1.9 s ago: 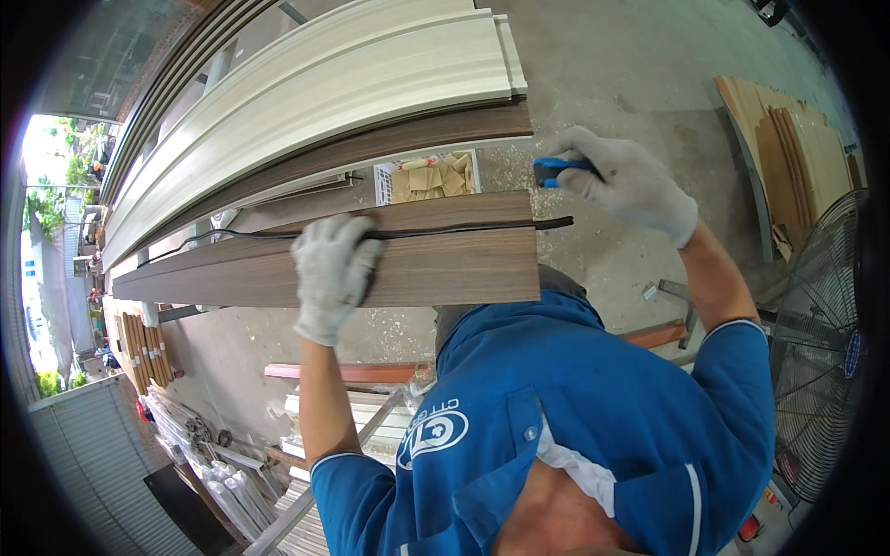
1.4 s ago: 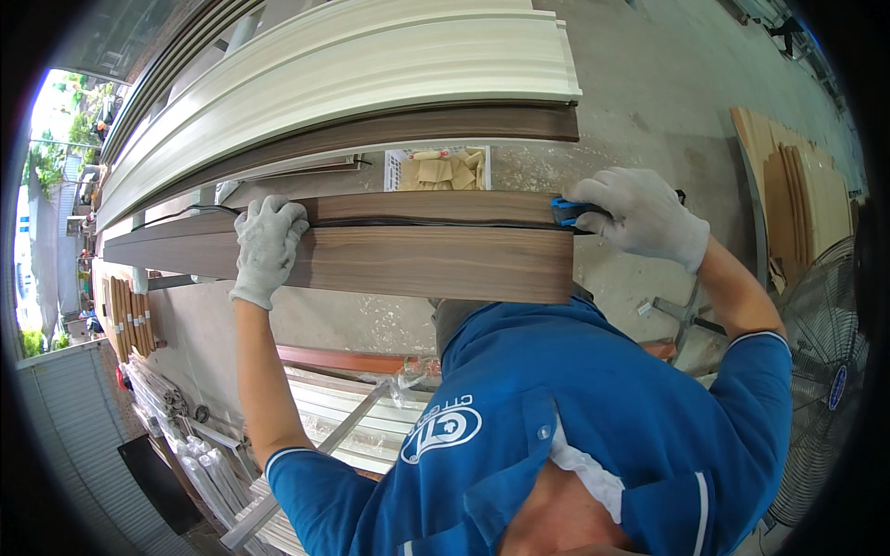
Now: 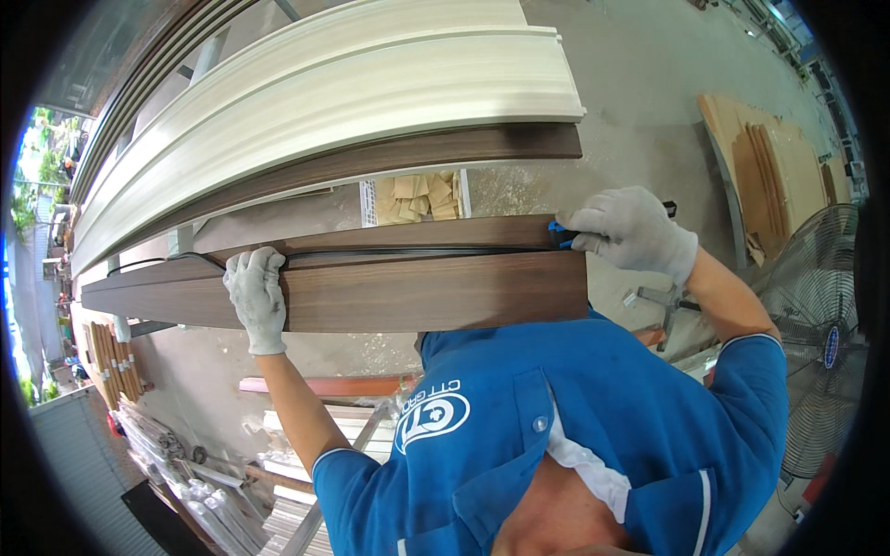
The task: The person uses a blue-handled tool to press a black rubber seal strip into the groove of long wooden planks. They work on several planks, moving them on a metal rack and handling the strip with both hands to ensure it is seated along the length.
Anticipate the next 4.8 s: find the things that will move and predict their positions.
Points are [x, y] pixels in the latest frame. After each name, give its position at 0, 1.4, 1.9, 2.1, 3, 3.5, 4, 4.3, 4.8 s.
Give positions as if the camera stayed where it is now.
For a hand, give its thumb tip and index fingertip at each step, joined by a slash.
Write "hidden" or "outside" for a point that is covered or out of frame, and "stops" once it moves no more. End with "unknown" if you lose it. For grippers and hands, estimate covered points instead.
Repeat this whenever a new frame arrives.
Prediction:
blue and black utility knife: [581, 232] [376, 244] [379, 245] [348, 246] [414, 243] [352, 249] [260, 256] [251, 243] [342, 217]
black rubber seal strip: [295, 256] [288, 266] [179, 280] [174, 277] [178, 274] [179, 271] [183, 270] [192, 268] [212, 265]
left hand: [278, 256]/[274, 254] [278, 262]/[277, 258] [171, 277]/[169, 274] [174, 276]/[172, 272] [182, 267]/[180, 273] [182, 265]/[178, 277] [182, 265]/[179, 276] [195, 278]/[187, 266] [200, 272]/[201, 270]
right hand: [576, 247]/[570, 228] [376, 257]/[374, 244] [380, 260]/[367, 241] [349, 261]/[338, 243] [407, 253]/[394, 230] [346, 261]/[343, 243] [260, 266]/[262, 254] [241, 256]/[244, 244] [333, 236]/[323, 211]

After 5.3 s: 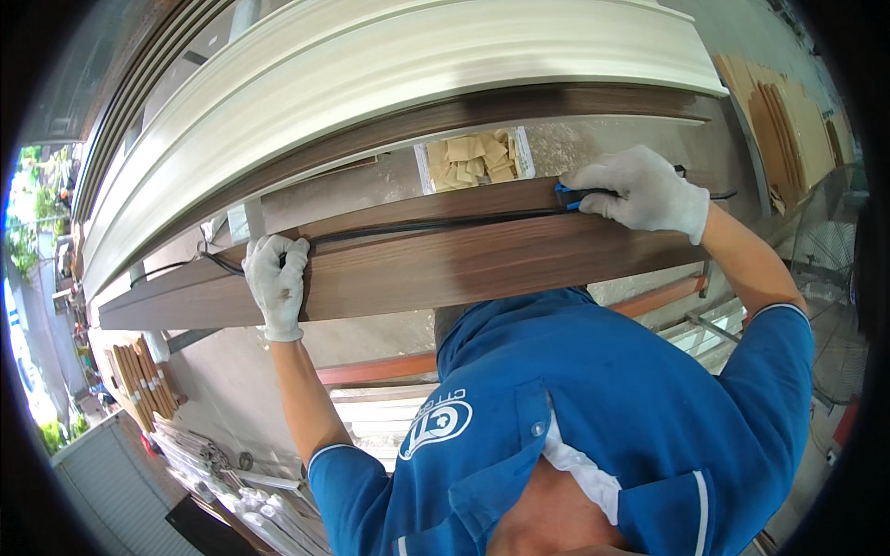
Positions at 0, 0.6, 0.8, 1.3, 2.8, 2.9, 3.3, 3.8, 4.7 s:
blue and black utility knife: [591, 195] [461, 208] [408, 216] [543, 187] [462, 210] [433, 215] [445, 210] [381, 221] [467, 204]
black rubber seal strip: [327, 238] [319, 239] [321, 238] [319, 240] [297, 245] [293, 246] [325, 242] [250, 251] [255, 256]
left hand: [304, 243]/[295, 257] [308, 241]/[303, 255] [308, 240]/[302, 254] [307, 242]/[299, 251] [387, 222]/[384, 226] [386, 219]/[381, 224] [308, 245]/[310, 239] [239, 253]/[241, 257] [243, 256]/[242, 258]
right hand: [585, 206]/[573, 186] [460, 220]/[450, 205] [407, 229]/[403, 214] [529, 199]/[516, 184] [462, 222]/[466, 206] [443, 224]/[438, 207] [443, 220]/[436, 207] [383, 234]/[377, 218] [460, 218]/[446, 195]

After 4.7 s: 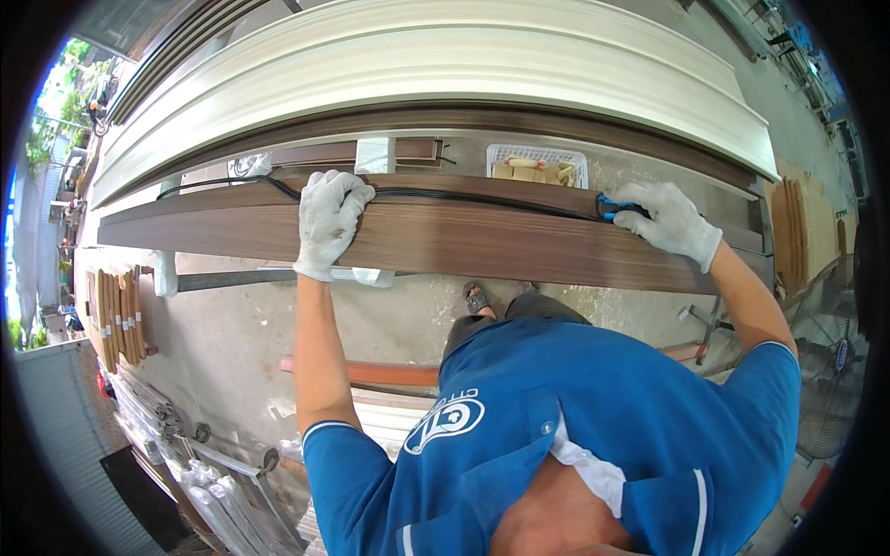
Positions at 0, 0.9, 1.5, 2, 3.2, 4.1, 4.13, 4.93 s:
blue and black utility knife: [626, 210] [600, 209] [455, 197] [600, 208] [454, 192] [373, 193] [365, 192] [269, 193]
black rubber seal strip: [396, 192] [442, 199] [427, 202] [434, 202] [400, 202] [342, 206] [340, 206] [262, 204]
left hand: [369, 191]/[362, 193] [417, 192]/[407, 201] [418, 193]/[408, 201] [411, 198]/[404, 198] [374, 200]/[373, 197] [235, 197]/[229, 206] [236, 196]/[230, 206] [229, 200]/[227, 200]
right hand: [618, 219]/[608, 198] [598, 221]/[589, 204] [469, 205]/[469, 192] [600, 222]/[591, 201] [458, 202]/[457, 188] [373, 204]/[371, 188] [364, 204]/[363, 188] [269, 200]/[271, 190]

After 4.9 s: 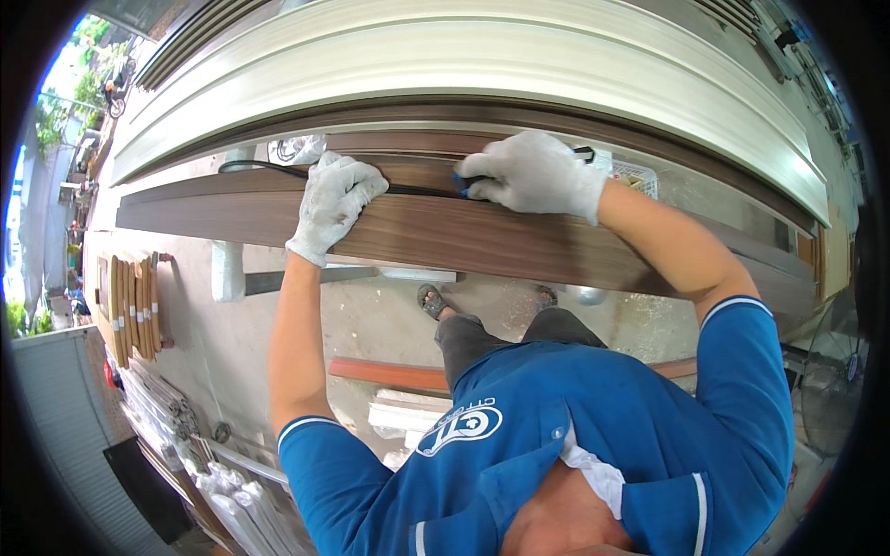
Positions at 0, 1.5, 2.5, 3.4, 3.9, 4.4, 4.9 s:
blue and black utility knife: [473, 182] [300, 173] [311, 176] [235, 182] [209, 184] [225, 179] [261, 177]
black rubber seal strip: [448, 193] [284, 186] [273, 188] [229, 192] [204, 192] [209, 193] [230, 191]
left hand: [380, 181]/[372, 180] [226, 182]/[226, 181] [188, 196]/[191, 193] [198, 186]/[196, 188] [186, 192]/[187, 189] [170, 193]/[169, 191] [171, 192]/[167, 195]
right hand: [477, 192]/[471, 178] [297, 184]/[300, 169] [308, 189]/[310, 169] [235, 191]/[240, 179] [210, 191]/[214, 182] [223, 190]/[225, 174] [257, 190]/[263, 177]

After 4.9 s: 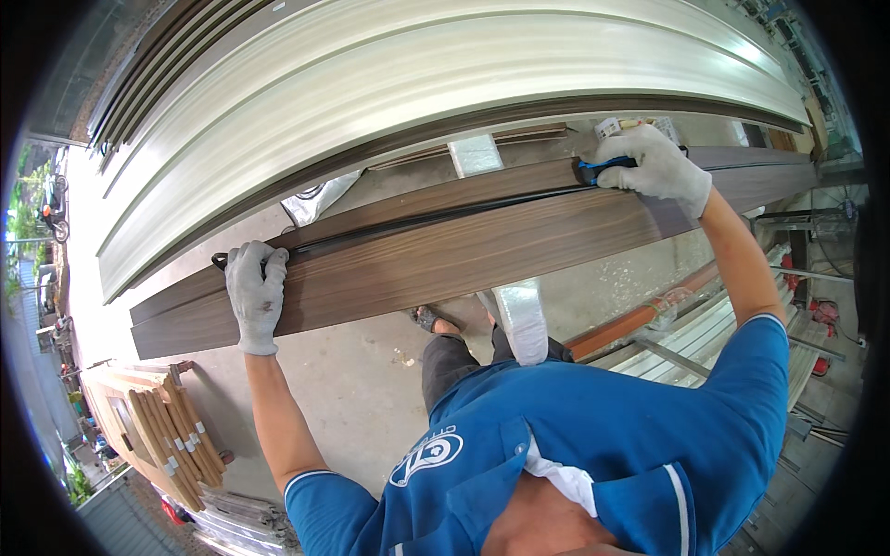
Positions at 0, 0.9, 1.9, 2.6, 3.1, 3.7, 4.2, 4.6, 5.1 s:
blue and black utility knife: [606, 167] [450, 194] [355, 223] [377, 213] [379, 220] [315, 251] [252, 273] [235, 290] [206, 310]
black rubber seal strip: [556, 192] [414, 224] [318, 250] [260, 274] [316, 255] [342, 259] [270, 281] [247, 300] [211, 318]
left hand: [280, 253]/[272, 261] [287, 247]/[281, 255] [178, 288]/[177, 286] [135, 332]/[137, 327] [142, 324]/[141, 313] [136, 322]/[148, 322] [133, 328]/[143, 326] [137, 335]/[147, 334] [141, 338]/[155, 340]
right hand: [603, 183]/[597, 166] [448, 211]/[436, 193] [358, 237]/[349, 219] [384, 234]/[371, 209] [385, 233]/[379, 215] [317, 263]/[306, 243] [252, 289]/[253, 270] [238, 304]/[237, 287] [206, 321]/[206, 306]

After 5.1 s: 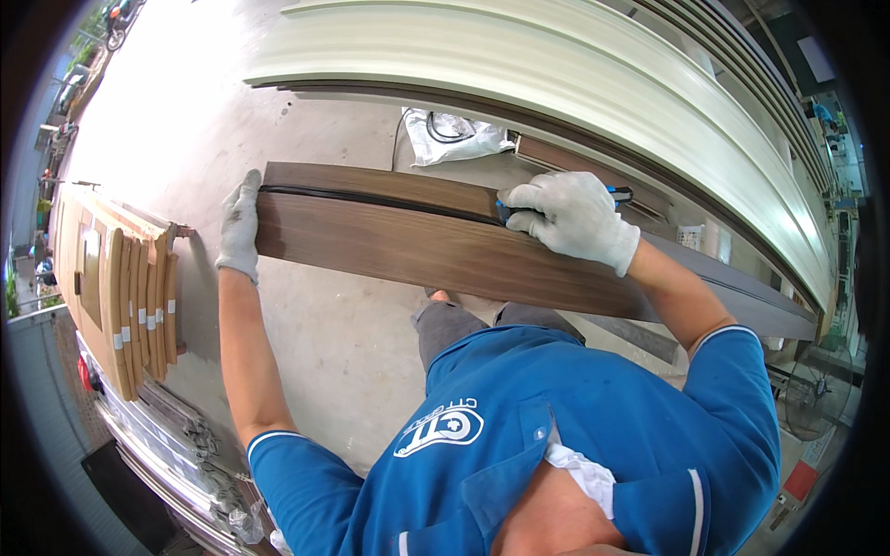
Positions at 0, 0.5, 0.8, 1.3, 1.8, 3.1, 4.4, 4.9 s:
blue and black utility knife: [517, 211] [405, 185] [376, 181] [378, 181] [297, 168] [279, 171] [582, 282] [613, 369]
black rubber seal strip: [480, 218] [406, 194] [386, 190] [398, 194] [343, 181] [319, 182] [737, 293] [737, 293]
left hand: [253, 171]/[268, 185] [260, 168]/[278, 177] [265, 188]/[275, 194] [254, 179]/[265, 192] [261, 182]/[273, 190] [257, 182]/[270, 192] [539, 325]/[543, 290] [596, 365]/[598, 350]
right hand: [511, 224]/[511, 205] [396, 200]/[397, 185] [370, 194]/[369, 178] [377, 197]/[373, 177] [291, 184]/[298, 170] [277, 180]/[285, 170] [624, 286]/[642, 208] [618, 391]/[620, 360]

